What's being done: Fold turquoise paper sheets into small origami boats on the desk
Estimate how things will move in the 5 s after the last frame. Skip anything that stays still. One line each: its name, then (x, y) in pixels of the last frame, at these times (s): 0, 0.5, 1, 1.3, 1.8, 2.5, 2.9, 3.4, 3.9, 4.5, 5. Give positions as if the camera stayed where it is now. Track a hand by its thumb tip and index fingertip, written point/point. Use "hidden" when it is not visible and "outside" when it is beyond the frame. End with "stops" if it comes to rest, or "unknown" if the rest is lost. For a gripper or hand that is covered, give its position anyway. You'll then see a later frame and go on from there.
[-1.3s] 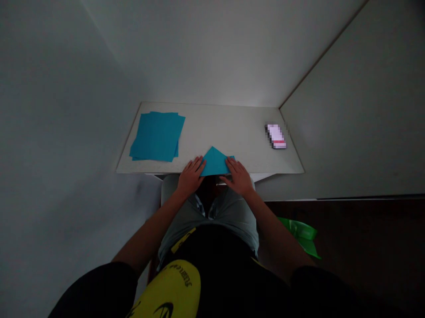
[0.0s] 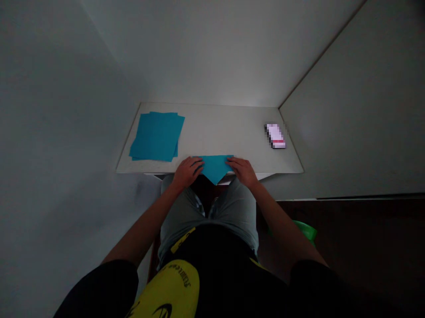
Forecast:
turquoise paper folded into a boat: (216, 168) (216, 170) (215, 171) (216, 166) (217, 171) (213, 171) (217, 172) (216, 148) (216, 149) (216, 151) (213, 152)
left hand: (201, 169)/(204, 163) (197, 171)/(202, 168) (198, 169)/(199, 163) (198, 165)/(197, 156) (198, 168)/(204, 165) (202, 174)/(205, 167) (202, 171)/(204, 167) (202, 151)/(195, 150) (203, 157)/(202, 152) stops
right hand: (231, 166)/(225, 163) (233, 172)/(229, 168) (231, 168)/(228, 166) (231, 161)/(229, 149) (234, 164)/(231, 164) (214, 180)/(213, 164) (228, 173)/(229, 165) (231, 153)/(233, 153) (229, 158)/(230, 153) (230, 158)/(230, 151) (225, 148)/(222, 143)

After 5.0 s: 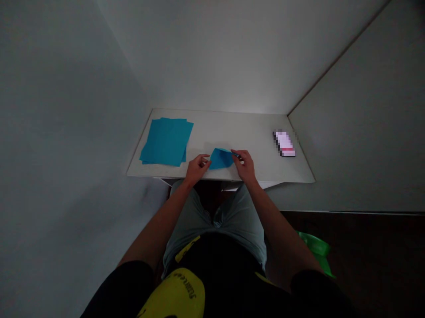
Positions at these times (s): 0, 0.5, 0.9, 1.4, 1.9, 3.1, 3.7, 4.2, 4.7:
turquoise paper folded into a boat: (221, 158) (218, 158) (222, 164) (222, 168) (224, 170) (227, 170) (225, 162) (225, 165) (228, 165)
left hand: (211, 162)/(209, 156) (212, 167)/(213, 161) (214, 167)/(215, 165) (213, 165)/(218, 158) (218, 183)/(222, 167) (224, 172)/(221, 164) (228, 167)/(222, 162) (229, 177)/(228, 159) (227, 170)/(226, 156)
right hand: (233, 155)/(230, 150) (221, 170)/(216, 166) (231, 166)/(228, 163) (232, 164)/(227, 159) (228, 181)/(225, 167) (235, 162)/(231, 162) (226, 165)/(226, 157) (223, 169)/(224, 160) (231, 164)/(229, 158)

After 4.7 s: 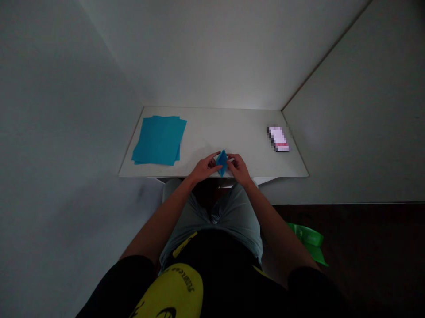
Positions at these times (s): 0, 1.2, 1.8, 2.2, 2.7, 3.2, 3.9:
turquoise paper folded into a boat: (222, 162) (221, 160) (220, 152) (220, 159) (220, 158) (217, 157) (250, 135)
left hand: (222, 167)/(220, 153) (216, 157)/(217, 159) (206, 149)/(202, 155) (216, 159)/(212, 157) (204, 148)/(203, 157) (199, 147)/(202, 154) (203, 149)/(206, 150)
right hand: (226, 161)/(224, 155) (227, 158)/(227, 163) (234, 154)/(235, 158) (225, 161)/(230, 162) (237, 153)/(233, 167) (232, 158)/(231, 154) (257, 149)/(252, 147)

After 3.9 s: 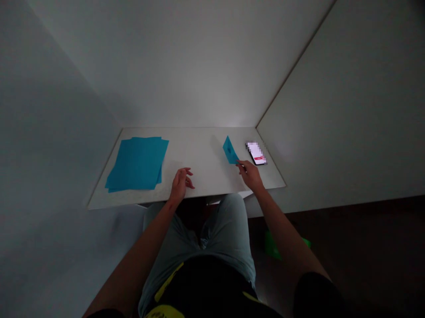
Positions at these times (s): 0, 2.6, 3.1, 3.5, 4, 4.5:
turquoise paper folded into a boat: (230, 152) (237, 142) stops

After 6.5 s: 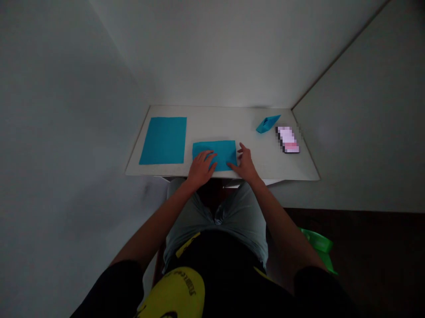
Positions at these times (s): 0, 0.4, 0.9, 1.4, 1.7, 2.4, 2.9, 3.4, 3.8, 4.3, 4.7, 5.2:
turquoise paper sheet: (216, 155) (218, 159) (218, 161) (222, 170) (225, 161) (225, 162) (227, 162) (225, 165) (225, 165) (226, 165) (225, 166) (225, 169)
left hand: (216, 164)/(217, 155) (218, 165)/(219, 152) (212, 166)/(203, 147) (205, 184)/(212, 172) (209, 157)/(206, 163) (214, 161)/(212, 151) (225, 173)/(223, 157) (223, 180)/(223, 160) (218, 172)/(221, 163) (220, 170)/(225, 166) (222, 180)/(221, 165) (206, 179)/(215, 174)
right hand: (228, 162)/(239, 143) (219, 162)/(217, 149) (228, 167)/(229, 153) (235, 186)/(230, 171) (243, 161)/(243, 159) (239, 158)/(240, 154) (234, 162)/(232, 153) (228, 179)/(228, 161) (231, 174)/(228, 164) (233, 164)/(230, 156) (229, 180)/(230, 163) (242, 180)/(236, 171)

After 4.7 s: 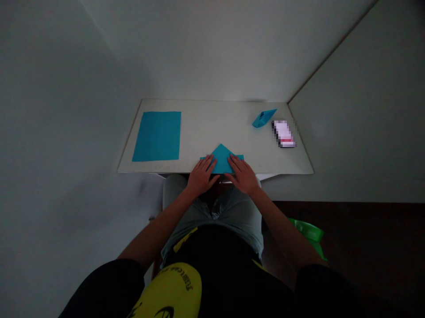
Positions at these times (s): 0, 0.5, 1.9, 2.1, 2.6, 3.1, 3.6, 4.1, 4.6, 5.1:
turquoise paper sheet: (222, 161) (222, 165) (221, 171) (221, 170) (221, 169) (222, 173) (219, 171) (223, 172) (224, 152) (221, 150)
left hand: (218, 175)/(217, 160) (203, 175)/(211, 170) (197, 174)/(205, 169) (201, 171)/(205, 169) (205, 168)/(204, 159) (203, 166)/(204, 164) (204, 176)/(209, 170) (205, 174)/(209, 170) (208, 155)/(204, 154) (210, 158)/(205, 154)
right hand: (226, 175)/(226, 158) (238, 175)/(233, 166) (241, 175)/(235, 168) (239, 171)/(235, 169) (236, 166)/(233, 156) (238, 166)/(237, 165) (219, 180)/(214, 166) (234, 180)/(235, 163) (241, 159)/(242, 159) (237, 158)/(237, 152)

